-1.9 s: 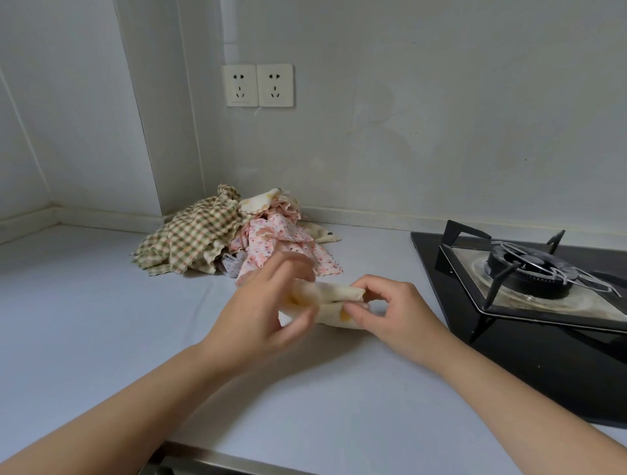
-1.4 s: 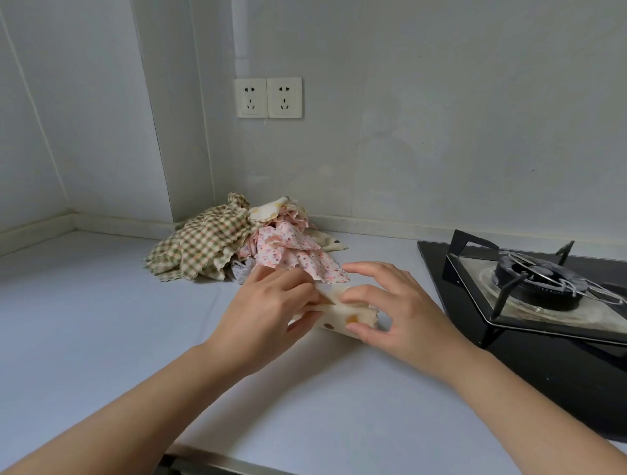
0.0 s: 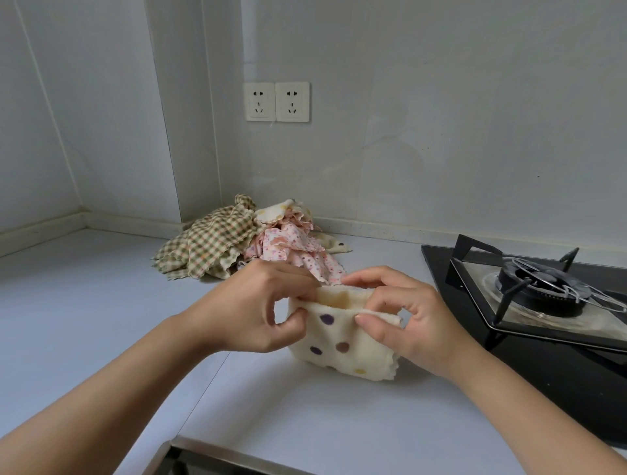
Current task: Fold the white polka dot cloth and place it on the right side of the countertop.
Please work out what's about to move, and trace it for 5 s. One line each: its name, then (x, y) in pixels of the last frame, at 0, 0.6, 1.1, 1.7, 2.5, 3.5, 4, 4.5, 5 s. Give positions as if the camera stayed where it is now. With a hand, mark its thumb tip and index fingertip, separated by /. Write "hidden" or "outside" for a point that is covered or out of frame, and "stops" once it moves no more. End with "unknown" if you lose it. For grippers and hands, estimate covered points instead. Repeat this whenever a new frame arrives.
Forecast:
white polka dot cloth: (343, 335) (339, 334) (325, 315) (352, 320) (420, 225) outside outside outside outside
left hand: (301, 309)/(290, 311) (325, 301)/(299, 299) (307, 276)/(314, 272) (313, 265)/(317, 286) (395, 175)/(402, 179) outside outside outside outside
right hand: (355, 314)/(365, 328) (367, 292)/(373, 304) (357, 302)/(363, 303) (372, 274)/(370, 255) (448, 204)/(436, 213) outside outside outside outside

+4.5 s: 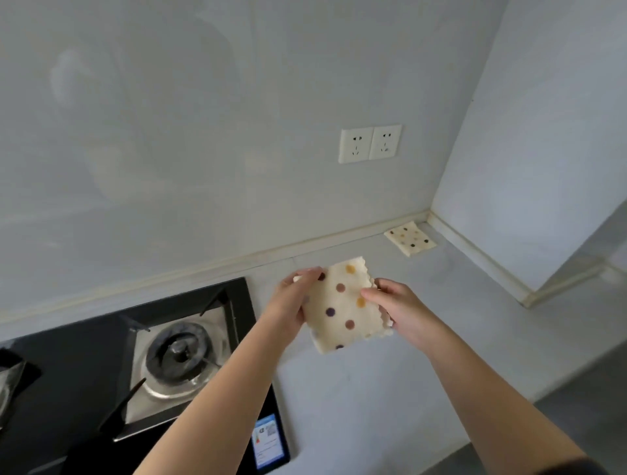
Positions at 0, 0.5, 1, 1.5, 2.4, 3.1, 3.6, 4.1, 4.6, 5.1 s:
white polka dot cloth: (343, 305) (416, 253) (408, 237) (407, 234) (408, 237) (408, 237) hidden hidden hidden hidden
left hand: (321, 274)/(323, 277) (401, 250)/(405, 253) (395, 233)/(397, 242) (412, 237)/(399, 228) (329, 298)/(324, 280) outside outside outside outside outside
right hand: (359, 294)/(363, 305) (429, 240)/(426, 246) (421, 227)/(422, 231) (413, 229)/(406, 225) (352, 290)/(348, 269) outside outside outside outside outside

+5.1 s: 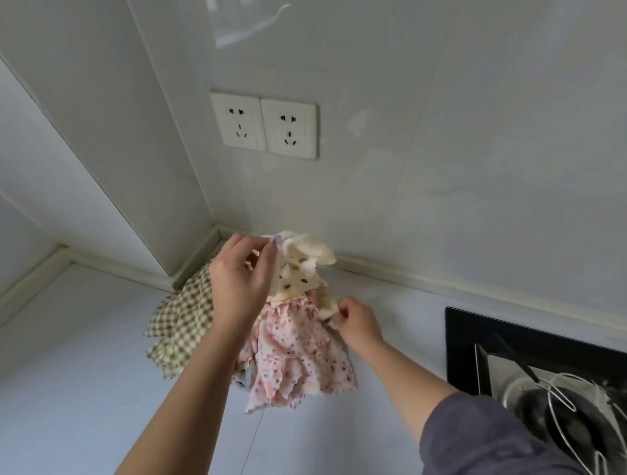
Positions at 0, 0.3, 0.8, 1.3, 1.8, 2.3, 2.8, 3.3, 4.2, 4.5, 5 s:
white polka dot cloth: (296, 264) (321, 291) (361, 442) (361, 442) (365, 463) (382, 469) outside (372, 472) outside outside outside
white polka dot cloth: (325, 304) (368, 290) (368, 336) stops
left hand: (273, 239)/(274, 251) (284, 280)/(289, 293) (350, 400)/(343, 420) (364, 424)/(349, 419) outside/(355, 435) (305, 435)/(318, 424) outside/(329, 427) outside/(356, 463) (311, 466)/outside (287, 441)/(284, 461) (278, 439)/(271, 467)
right hand: (338, 309)/(335, 312) (393, 289)/(396, 294) (381, 396)/(375, 388) (386, 407)/(384, 407) outside/(410, 451) outside/(439, 457) outside/(438, 456) outside outside outside outside

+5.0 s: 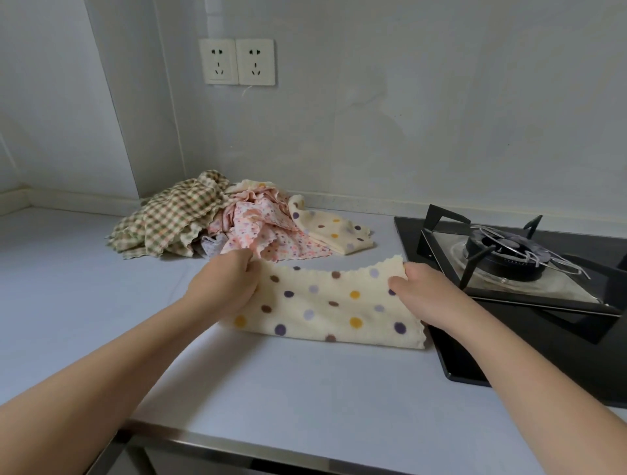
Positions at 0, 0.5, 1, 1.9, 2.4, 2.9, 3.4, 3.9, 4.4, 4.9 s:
white polka dot cloth: (323, 303) (321, 306) (326, 308) (336, 305) (336, 283) (332, 299) (345, 298) (336, 282) (342, 268) (360, 297)
left hand: (249, 258)/(243, 276) (259, 259)/(252, 251) (315, 305)/(317, 272) (317, 291)/(308, 296) (301, 285)/(308, 291) (294, 280)/(293, 272) (343, 325)/(335, 305) (317, 295)/(326, 290) (309, 255)/(310, 227) (332, 281)/(329, 283)
right hand: (392, 279)/(393, 292) (393, 282)/(393, 275) (336, 304)/(331, 277) (364, 323)/(325, 274) (353, 270)/(337, 286) (354, 277)/(362, 262) (384, 282)/(353, 262) (371, 297)/(341, 265) (375, 258)/(374, 246) (385, 259)/(372, 245)

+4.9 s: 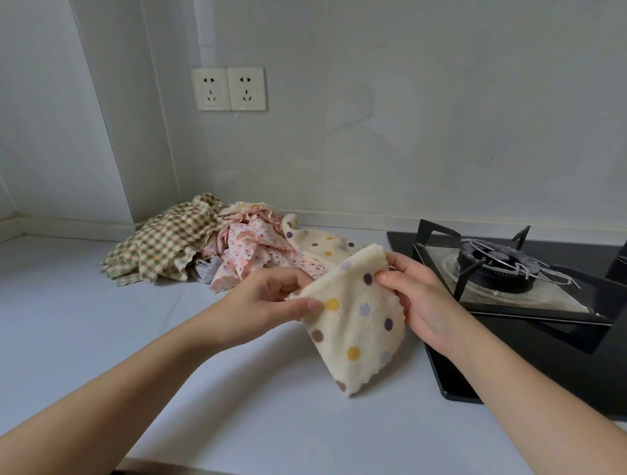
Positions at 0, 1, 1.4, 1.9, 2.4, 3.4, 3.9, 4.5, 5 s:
white polka dot cloth: (353, 318) (315, 313) (332, 319) (332, 304) (332, 310) (337, 306) outside outside outside
left hand: (323, 304)/(321, 306) (309, 284)/(297, 280) (306, 273)/(283, 283) (302, 262)/(313, 271) (313, 281)/(307, 293) (302, 244)/(301, 270) (559, 151)/(600, 163) outside outside
right hand: (376, 279)/(363, 264) (358, 288)/(356, 281) (365, 276)/(368, 274) (369, 264)/(362, 257) (363, 269)/(352, 272) (374, 274)/(360, 276) outside outside outside

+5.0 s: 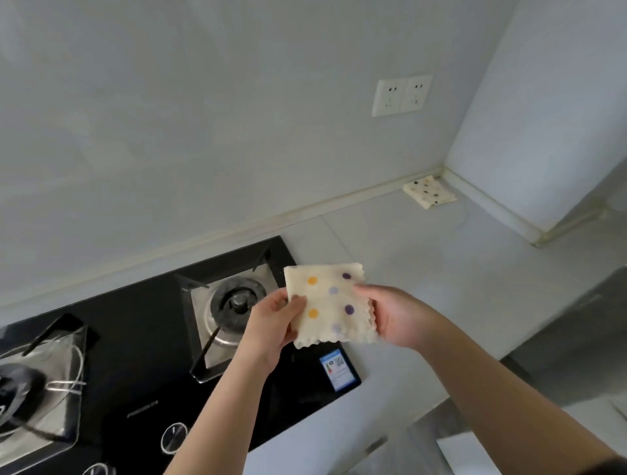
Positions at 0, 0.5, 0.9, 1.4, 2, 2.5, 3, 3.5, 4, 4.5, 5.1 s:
white polka dot cloth: (330, 304) (410, 229) (434, 194) (421, 192) (422, 188) (426, 189) (426, 189) (426, 189) hidden hidden hidden
left hand: (302, 299)/(309, 295) (395, 222)/(399, 220) (422, 191)/(427, 191) (410, 191)/(415, 191) (434, 189)/(420, 182) (420, 202)/(408, 187) (359, 298)/(345, 279) outside outside outside outside
right hand: (350, 288)/(334, 292) (421, 214)/(411, 221) (442, 177)/(439, 184) (432, 177)/(430, 180) (432, 185)/(422, 178) (426, 193)/(424, 178) (378, 273)/(370, 247) (234, 449)/(216, 395) outside outside outside

